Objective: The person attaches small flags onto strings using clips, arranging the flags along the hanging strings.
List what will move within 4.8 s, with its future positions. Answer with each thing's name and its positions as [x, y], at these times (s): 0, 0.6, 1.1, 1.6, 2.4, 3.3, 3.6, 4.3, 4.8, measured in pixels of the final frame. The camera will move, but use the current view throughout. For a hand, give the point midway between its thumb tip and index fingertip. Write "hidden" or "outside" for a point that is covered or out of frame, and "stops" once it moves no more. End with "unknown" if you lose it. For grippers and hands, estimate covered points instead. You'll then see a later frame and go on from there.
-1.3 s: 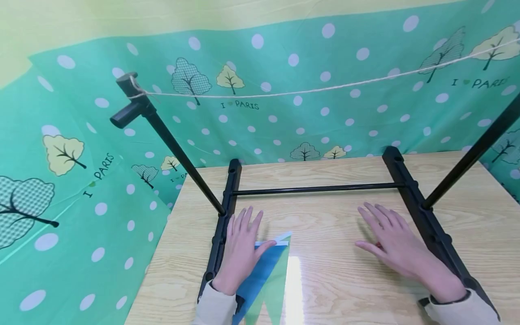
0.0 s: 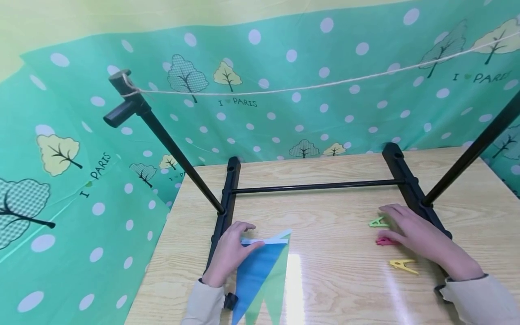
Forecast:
blue triangular flag: [254, 268] [254, 268] [254, 268] [253, 266] [253, 263] [249, 251] [248, 245] [248, 227] [246, 217]
lime green clothespin: [379, 223] [379, 223] [377, 222] [375, 222] [375, 213] [366, 196] [358, 188] [334, 173] [318, 163]
left hand: [257, 237] [255, 243] [253, 246] [253, 244] [252, 241] [247, 230] [246, 225] [243, 211] [239, 204]
right hand: [378, 222] [382, 224] [381, 224] [380, 225] [378, 213] [367, 197] [360, 187] [338, 174] [321, 165]

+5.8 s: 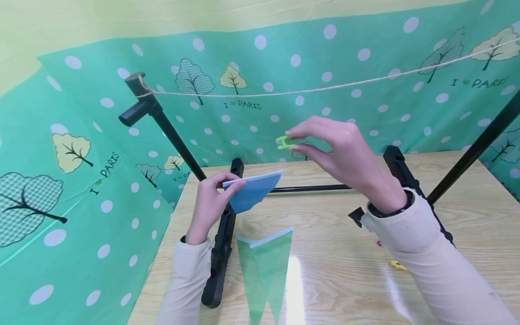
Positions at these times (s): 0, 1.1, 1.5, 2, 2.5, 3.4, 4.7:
blue triangular flag: [249, 191] [241, 163] [239, 153] [232, 144] [225, 138] [220, 133] [225, 129]
lime green clothespin: [285, 143] [257, 110] [247, 96] [236, 90] [227, 94] [224, 100] [225, 95]
left hand: [240, 182] [228, 151] [225, 139] [217, 126] [208, 118] [204, 112] [202, 108]
right hand: [287, 146] [260, 108] [248, 91] [234, 86] [225, 89] [221, 96] [224, 89]

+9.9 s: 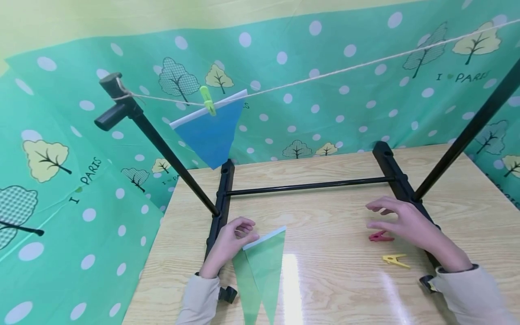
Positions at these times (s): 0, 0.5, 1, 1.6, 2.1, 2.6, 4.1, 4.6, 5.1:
green triangular flag: [266, 267] [266, 267] [267, 265] [267, 266] [267, 265] [267, 263] [266, 250] [265, 245] [265, 234]
red clothespin: [380, 237] [380, 237] [380, 236] [380, 236] [378, 235] [376, 230] [376, 208] [365, 200] [357, 191]
left hand: [253, 232] [256, 236] [257, 242] [258, 246] [259, 247] [260, 245] [257, 231] [256, 224] [256, 218]
right hand: [366, 217] [375, 224] [377, 229] [379, 233] [380, 236] [381, 234] [371, 208] [365, 201] [356, 192]

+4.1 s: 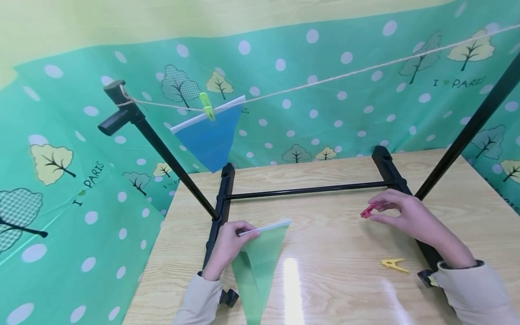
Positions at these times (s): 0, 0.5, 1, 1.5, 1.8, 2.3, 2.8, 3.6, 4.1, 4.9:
green triangular flag: [263, 253] [263, 248] [264, 237] [265, 228] [267, 221] [269, 209] [272, 200] [277, 184] [281, 176] [284, 161]
red clothespin: [369, 211] [360, 203] [353, 193] [344, 184] [338, 179] [327, 168] [323, 157] [318, 139] [315, 124] [308, 99]
left hand: [255, 234] [255, 228] [255, 221] [256, 214] [258, 209] [261, 199] [263, 191] [268, 175] [271, 166] [273, 152]
right hand: [369, 212] [362, 205] [353, 196] [346, 186] [341, 181] [332, 169] [331, 158] [325, 138] [327, 122] [319, 92]

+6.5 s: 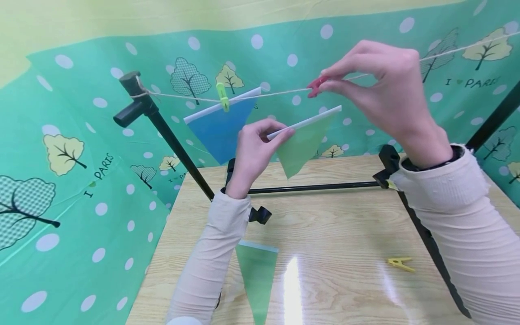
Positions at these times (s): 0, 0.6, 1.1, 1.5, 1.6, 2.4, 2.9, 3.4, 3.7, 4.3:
green triangular flag: [300, 142] [303, 134] [305, 127] [305, 128] [305, 128] [303, 126] [305, 122] stops
red clothespin: [316, 87] [316, 94] [315, 99] [314, 99] [314, 100] [316, 94] stops
left hand: [290, 130] [295, 121] [295, 114] [296, 111] [296, 110] [294, 110] [286, 115] [276, 124] [271, 129] [260, 146]
right hand: [321, 81] [321, 87] [318, 93] [318, 95] [318, 95] [318, 92] [324, 83] [339, 90] [349, 94] [360, 117]

